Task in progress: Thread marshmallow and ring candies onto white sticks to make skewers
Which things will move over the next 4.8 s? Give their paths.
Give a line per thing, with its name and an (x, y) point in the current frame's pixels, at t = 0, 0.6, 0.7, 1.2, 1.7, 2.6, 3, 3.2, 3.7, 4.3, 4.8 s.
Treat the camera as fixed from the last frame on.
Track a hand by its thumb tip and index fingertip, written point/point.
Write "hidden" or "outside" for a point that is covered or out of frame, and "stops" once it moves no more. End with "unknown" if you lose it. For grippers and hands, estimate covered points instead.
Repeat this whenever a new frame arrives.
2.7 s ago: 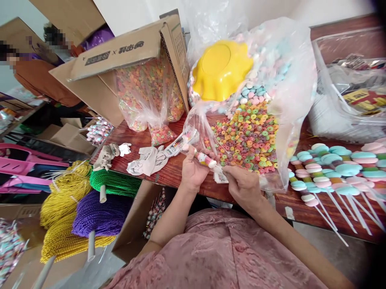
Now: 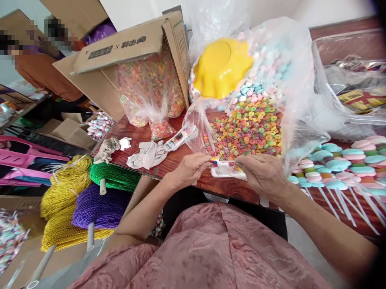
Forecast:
marshmallow candy skewer: (208, 163) (206, 169) (207, 168) (216, 174) (209, 185) (222, 206) (239, 191) (232, 178) (229, 177) (253, 191) (233, 178)
clear printed candy wrapper: (211, 163) (210, 169) (211, 166) (216, 179) (208, 189) (220, 185) (225, 183) (227, 182) (226, 182) (249, 194) (231, 181)
gold twist tie: hidden hidden hidden hidden hidden hidden hidden hidden hidden (271, 190) (250, 177)
left hand: (211, 168)/(215, 161) (215, 172)/(218, 171) (216, 168)/(216, 173) (220, 158)/(220, 168) (220, 167)/(219, 173) (236, 206)/(226, 212) (248, 192)/(238, 200) (247, 171)/(242, 178) (244, 168)/(238, 175) (273, 181)/(264, 191) (244, 175)/(242, 182)
right hand: (242, 163)/(237, 168) (231, 164)/(227, 169) (228, 160)/(223, 165) (224, 161)/(219, 163) (228, 166)/(222, 158) (239, 205)/(238, 211) (273, 186)/(267, 185) (268, 180)/(265, 179) (281, 181)/(277, 186) (274, 195)/(278, 197) (238, 180)/(249, 167)

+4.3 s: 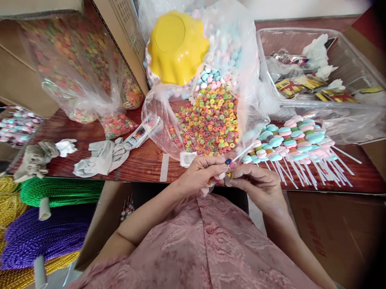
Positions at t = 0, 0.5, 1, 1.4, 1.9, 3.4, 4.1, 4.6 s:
marshmallow candy skewer: (215, 178) (198, 169) (179, 166) (190, 168) (190, 164) (174, 160) (163, 165) (123, 209)
clear printed candy wrapper: (211, 182) (196, 172) (176, 173) (188, 170) (189, 166) hidden (161, 168) (121, 209)
gold twist tie: (229, 174) (213, 165) (199, 158) (195, 159) (196, 160) hidden hidden hidden
left hand: (229, 166)/(224, 176) (207, 165)/(206, 171) (187, 153)/(188, 162) (194, 161)/(191, 172) (195, 159)/(194, 168) (183, 165)/(176, 162) (163, 161)/(157, 130) (118, 212)/(127, 209)
right hand: (232, 178)/(235, 179) (202, 169)/(211, 155) (200, 166)/(203, 168) (198, 161)/(187, 155) (199, 164)/(201, 161) (195, 168)/(193, 170) (178, 159)/(172, 162) (165, 195)/(157, 199)

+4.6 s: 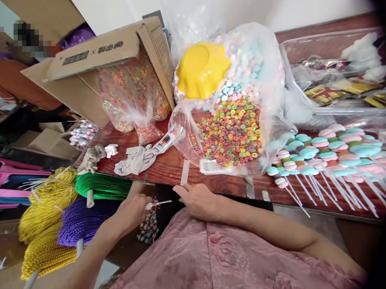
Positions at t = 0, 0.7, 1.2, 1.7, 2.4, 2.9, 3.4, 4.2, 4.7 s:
marshmallow candy skewer: (275, 174) (275, 174) (275, 173) (267, 175) (254, 178) (249, 189) (241, 184) (222, 187) (220, 185)
clear printed candy wrapper: hidden hidden hidden (225, 171) (217, 170) (220, 181) (218, 185) (214, 190) (212, 187)
left hand: (145, 209)/(152, 207) (223, 175)/(221, 177) (222, 171)/(222, 174) (220, 173)/(220, 177) (221, 177)/(221, 177) (223, 181)/(223, 181) (219, 184)/(222, 185) (233, 205)/(219, 193) (230, 202)/(215, 188)
right hand: (186, 199)/(179, 201) (291, 175)/(284, 170) (293, 187)/(293, 189) unknown

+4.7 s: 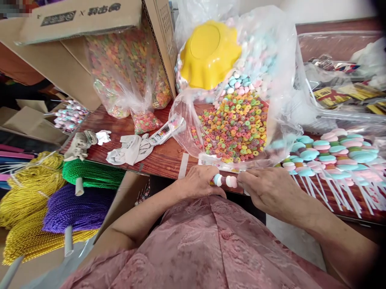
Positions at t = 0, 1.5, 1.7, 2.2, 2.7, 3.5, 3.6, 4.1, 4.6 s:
marshmallow candy skewer: (219, 180) (215, 145) (212, 143) (209, 143) (209, 145) (205, 150) (206, 150) (205, 148) (203, 144)
clear printed candy wrapper: (211, 181) (186, 120) (184, 122) (180, 124) (183, 127) (184, 131) (185, 130) (189, 133) (189, 130)
left hand: (228, 197)/(214, 182) (197, 107)/(201, 118) (185, 106)/(193, 123) (181, 115)/(196, 127) (196, 120)/(198, 135) (193, 121)/(200, 138) (189, 119)/(199, 138) (202, 125)/(208, 138) (208, 128)/(209, 141)
right hand: (251, 181)/(247, 188) (234, 161)/(229, 158) (235, 163)/(226, 156) (226, 153)/(223, 157) (230, 156)/(226, 157) (223, 161)/(217, 163) (222, 159)/(220, 164) (220, 167)/(212, 167) (218, 160)/(215, 166)

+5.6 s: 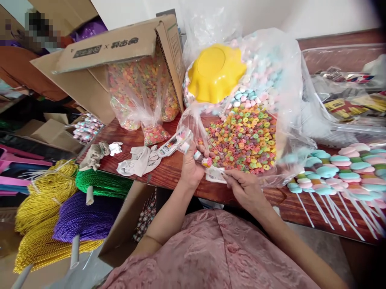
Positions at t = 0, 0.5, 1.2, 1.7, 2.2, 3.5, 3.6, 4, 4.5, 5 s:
marshmallow candy skewer: (195, 153) (195, 154) (197, 148) (228, 156) (233, 185) (246, 181) (244, 177) (239, 177) (251, 170) (243, 174)
clear printed candy wrapper: (189, 148) (188, 148) (194, 146) (231, 149) (234, 185) (249, 180) (247, 175) (242, 175) (254, 168) (245, 172)
left hand: (197, 139)/(200, 151) (191, 138)/(198, 150) (218, 154)/(218, 165) (233, 182)/(222, 194) (226, 192)/(228, 194) (229, 192)/(227, 193) (232, 193)/(227, 192) (228, 192)/(225, 194) (241, 186)/(238, 187) (233, 190)/(230, 190)
right hand: (223, 177)/(220, 181) (224, 180)/(223, 188) (219, 171)/(217, 179) (234, 173)/(224, 171) (234, 194)/(223, 183) (280, 190)/(271, 190) (274, 187)/(267, 188) (303, 186)/(300, 191) (292, 189)/(286, 190) (294, 207)/(284, 205)

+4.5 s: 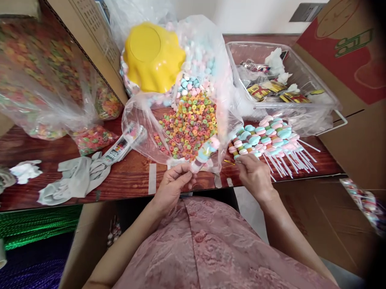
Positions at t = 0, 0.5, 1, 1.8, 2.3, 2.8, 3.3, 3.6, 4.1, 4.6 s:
marshmallow candy skewer: (204, 154) (199, 160) (203, 161) (198, 147) (203, 151) (222, 201) (220, 231) (202, 215) (181, 215) (181, 215)
clear printed candy wrapper: (206, 152) (201, 157) (205, 159) (200, 144) (206, 147) (227, 204) (227, 238) (205, 220) (180, 217) (180, 217)
gold twist tie: hidden hidden (231, 167) (180, 164) (182, 163) (193, 188) (192, 194) (192, 187) (192, 176) (192, 167)
left hand: (196, 172)/(195, 173) (192, 178)/(191, 178) (193, 179)/(191, 180) (186, 168)/(188, 174) (187, 168)/(188, 173) (196, 196)/(190, 198) (191, 220)/(183, 212) (176, 196)/(175, 190) (173, 147)/(175, 134) (181, 160)/(187, 164)
right hand: (237, 161)/(234, 164) (240, 175)/(235, 175) (237, 176)/(233, 179) (192, 170)/(180, 164) (191, 175)/(193, 175) unknown

